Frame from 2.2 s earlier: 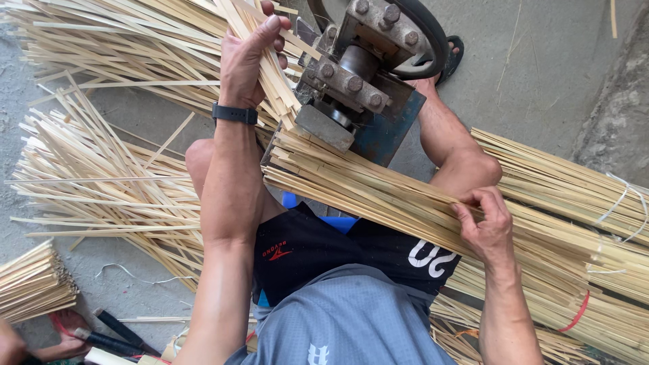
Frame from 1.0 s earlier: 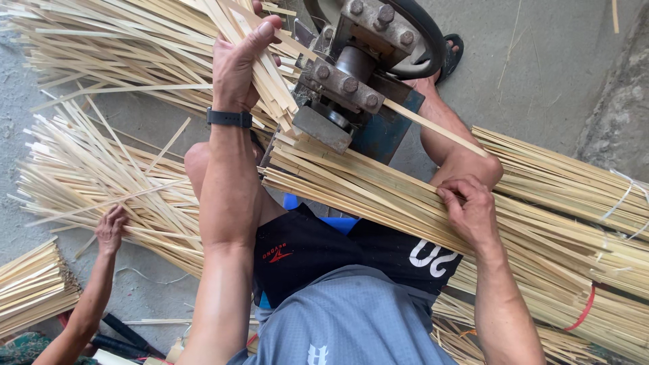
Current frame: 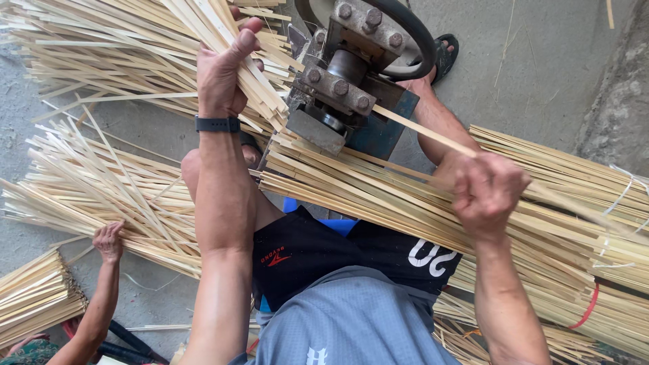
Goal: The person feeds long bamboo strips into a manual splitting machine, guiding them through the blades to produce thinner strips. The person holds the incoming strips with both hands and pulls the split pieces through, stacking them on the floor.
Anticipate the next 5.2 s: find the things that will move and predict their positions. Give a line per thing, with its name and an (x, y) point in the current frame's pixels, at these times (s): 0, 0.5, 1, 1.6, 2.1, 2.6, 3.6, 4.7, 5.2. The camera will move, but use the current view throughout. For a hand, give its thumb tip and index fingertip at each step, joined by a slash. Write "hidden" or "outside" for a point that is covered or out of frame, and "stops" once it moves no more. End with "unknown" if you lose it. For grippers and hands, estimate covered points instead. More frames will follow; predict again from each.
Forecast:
bunch of split bamboo strips: (235, 59) (249, 65) (249, 61) (237, 61) (236, 63) (251, 66) (240, 57) (236, 54) (247, 51)
long bamboo strip: (451, 145) (296, 54) hidden hidden hidden hidden hidden hidden hidden
long bamboo strip: hidden hidden hidden (434, 188) (496, 173) (406, 112) hidden hidden hidden
long bamboo strip: hidden hidden hidden hidden hidden hidden hidden (451, 146) (292, 49)
left hand: (248, 35)/(235, 10) (253, 29)/(250, 11) (253, 30)/(248, 10) (229, 20)/(237, 22) (232, 23)/(235, 9) (257, 27)/(252, 19) (238, 24)/(234, 8) (242, 28)/(230, 7) (250, 23)/outside
right hand: (457, 170)/(464, 161) (460, 187)/(461, 175) (390, 138)/(390, 124) (423, 181)/(424, 178) (502, 181)/(510, 176) (427, 200)/(429, 183) (418, 174)/(420, 164) (440, 158)/(445, 149) (444, 184)/(446, 178)

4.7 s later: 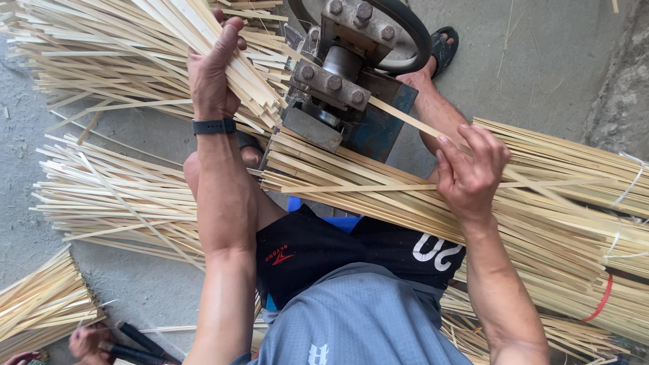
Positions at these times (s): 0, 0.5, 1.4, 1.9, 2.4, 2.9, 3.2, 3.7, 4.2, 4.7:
bunch of split bamboo strips: (225, 59) (236, 55) (238, 65) (217, 88) (82, 240) (109, 221) hidden hidden hidden hidden
bunch of split bamboo strips: hidden hidden hidden hidden hidden hidden hidden (260, 35) (274, 29) (250, 57)
long bamboo strip: (446, 140) (282, 50) hidden hidden hidden hidden hidden hidden hidden hidden
long bamboo strip: hidden (448, 176) (378, 104) hidden hidden hidden hidden hidden hidden hidden
long bamboo strip: hidden hidden hidden hidden hidden (425, 174) (498, 169) (410, 113) hidden hidden
long bamboo strip: hidden hidden hidden hidden hidden hidden hidden hidden (451, 180) (476, 145)
left hand: (230, 32)/(218, 12) (238, 27)/(226, 3) (244, 33)/(244, 18) (200, 45)/(213, 42) (159, 228)/(151, 230) (168, 153)/(144, 154) (211, 56)/(199, 41) (265, 27)/(273, 19) (256, 15)/(272, 17) (214, 12)/(240, 6)
right hand: (436, 152)/(441, 143) (441, 179)/(443, 172) (415, 189)/(416, 183) (404, 199)/(405, 191) (401, 184)/(403, 179) (435, 180)/(433, 174) (512, 178)/(515, 170) (442, 165)/(444, 152) (445, 176)/(447, 175) (473, 144)/(480, 143)

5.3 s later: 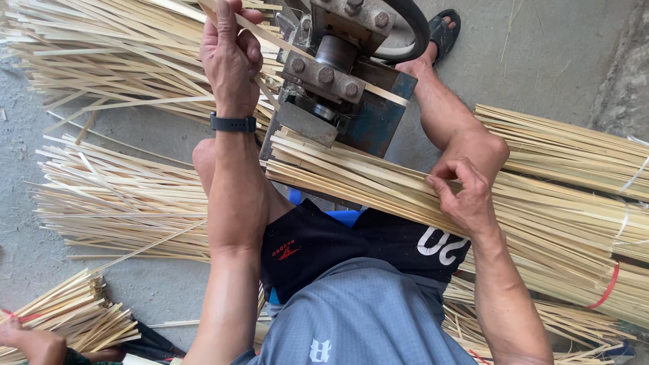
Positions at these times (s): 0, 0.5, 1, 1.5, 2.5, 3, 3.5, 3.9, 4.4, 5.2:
bunch of split bamboo strips: (235, 43) (213, 54) (226, 43) (214, 49) (227, 49) (207, 52) (221, 48) (210, 48) (210, 53) (194, 53)
long bamboo strip: (441, 179) (491, 149) (389, 96) hidden hidden hidden hidden hidden hidden hidden
long bamboo strip: hidden hidden (434, 178) (509, 160) (245, 28) hidden hidden hidden hidden hidden
long bamboo strip: hidden hidden hidden hidden (448, 176) (499, 154) (383, 94) hidden hidden hidden
long bamboo strip: hidden hidden hidden hidden hidden hidden hidden (496, 170) (461, 136) hidden
left hand: (218, 8)/(238, 9) (171, 24)/(195, 9) (224, 11)/(237, 17) (179, 13)/(206, 7) (207, 10)/(224, 9) (166, 19)/(192, 9) (211, 10)/(229, 13) (183, 13)/(209, 7) (184, 19)/(206, 13) (151, 19)/(180, 11)
right hand: (431, 177)/(436, 171) (496, 154)/(497, 149) (422, 174)/(424, 172) (533, 177)/(537, 171) (446, 178)/(448, 170) (516, 161)/(512, 157) (425, 170)/(430, 158) (506, 174)/(509, 168) (435, 162)/(439, 157) (503, 162)/(506, 156)

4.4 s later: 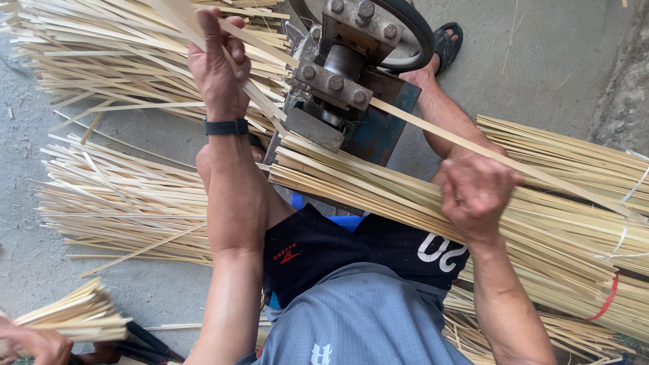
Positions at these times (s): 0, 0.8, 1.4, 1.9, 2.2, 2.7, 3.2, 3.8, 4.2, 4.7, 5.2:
bunch of split bamboo strips: (223, 56) (207, 56) (236, 55) (206, 57) (227, 57) (236, 59) (221, 56) (233, 56) (236, 57) (219, 59) (283, 65)
long bamboo strip: hidden (498, 163) (351, 86) hidden hidden hidden hidden hidden hidden hidden hidden
long bamboo strip: hidden hidden (443, 185) (508, 165) (441, 133) hidden hidden hidden hidden hidden hidden
long bamboo strip: hidden hidden hidden hidden hidden (493, 179) (508, 165) (376, 105) hidden hidden hidden
long bamboo strip: hidden hidden hidden hidden hidden hidden hidden hidden (460, 190) (512, 172) (405, 115)
left hand: (200, 22)/(220, 17) (167, 22)/(194, 15) (224, 13)/(236, 15) (164, 19)/(189, 14) (209, 24)/(222, 18) (223, 15)/(238, 19) (194, 20)/(217, 17) (227, 17)/(230, 15) (226, 16)/(239, 25) (181, 24)/(204, 16) (274, 10)/(298, 21)
right hand: (440, 169)/(444, 164) (508, 171)/(511, 166) (436, 187)/(436, 185) (519, 175)/(523, 171) (442, 177)/(443, 171) (495, 183)/(495, 178) (515, 176)/(519, 169) (423, 194)/(423, 187) (446, 189)/(447, 185) (522, 178)/(525, 175) (437, 194)/(442, 187)

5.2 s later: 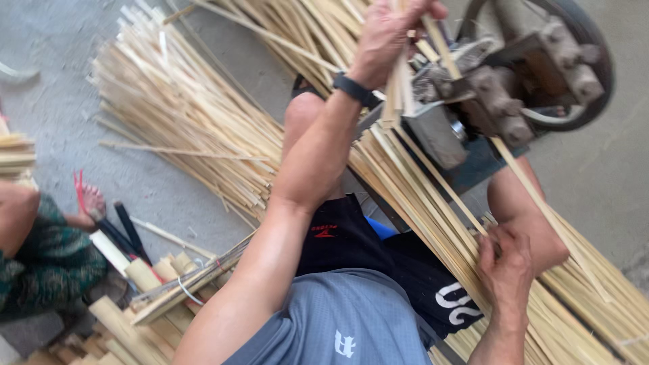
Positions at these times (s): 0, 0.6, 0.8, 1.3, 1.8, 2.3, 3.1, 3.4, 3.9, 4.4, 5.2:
bunch of split bamboo strips: (401, 56) (359, 47) (358, 43) (359, 51) (353, 57) (357, 60) (345, 59) (356, 61) (368, 63) (347, 59) (367, 62)
long bamboo strip: hidden (530, 174) (504, 161) hidden hidden hidden hidden hidden hidden hidden hidden
long bamboo strip: hidden hidden hidden hidden (554, 264) (523, 192) hidden hidden hidden hidden hidden
long bamboo strip: hidden hidden hidden hidden hidden hidden (548, 231) (510, 177) hidden hidden hidden
long bamboo strip: hidden hidden hidden hidden hidden hidden hidden hidden (479, 235) (567, 248) (399, 51)
left hand: outside/(435, 19) outside outside (374, 3)/(380, 11) (356, 0)/(368, 15) (369, 15)/(367, 16) outside/(346, 6) (366, 9)/(366, 12) (383, 10)/(381, 15) (339, 0)/(344, 7) (381, 9)/(380, 15)
right hand: (483, 235)/(490, 230) (577, 216)/(578, 208) (586, 236)/(585, 227) (472, 231)/(476, 227) (561, 271)/(568, 267) (498, 231)/(510, 222) (550, 234)/(563, 229) (483, 227)/(495, 215) (475, 236)/(477, 234) (578, 255)/(580, 254) (512, 251)/(513, 244)

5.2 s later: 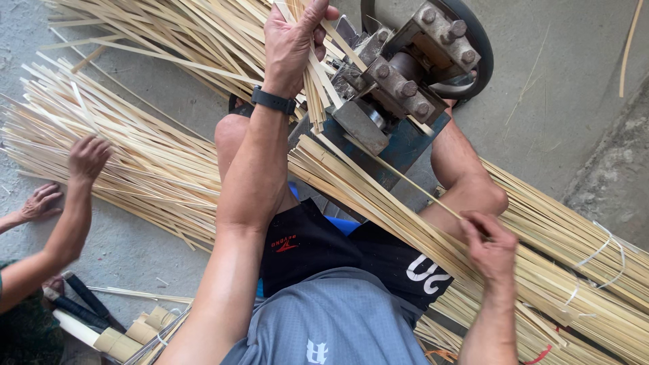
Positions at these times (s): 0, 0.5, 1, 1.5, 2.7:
bunch of split bamboo strips: (309, 56) (290, 53) (313, 56) (292, 49) (282, 51)
long bamboo strip: (467, 221) (473, 189) (371, 71) hidden hidden
long bamboo strip: hidden hidden (435, 220) (509, 217) hidden
left hand: (317, 1)/(317, 7) outside/(279, 2) (321, 3)/(321, 6) outside outside/(250, 3)
right hand: (464, 224)/(464, 218) (471, 193)/(478, 186) (433, 217)/(434, 214) (517, 228)/(522, 225) (509, 208)/(513, 207)

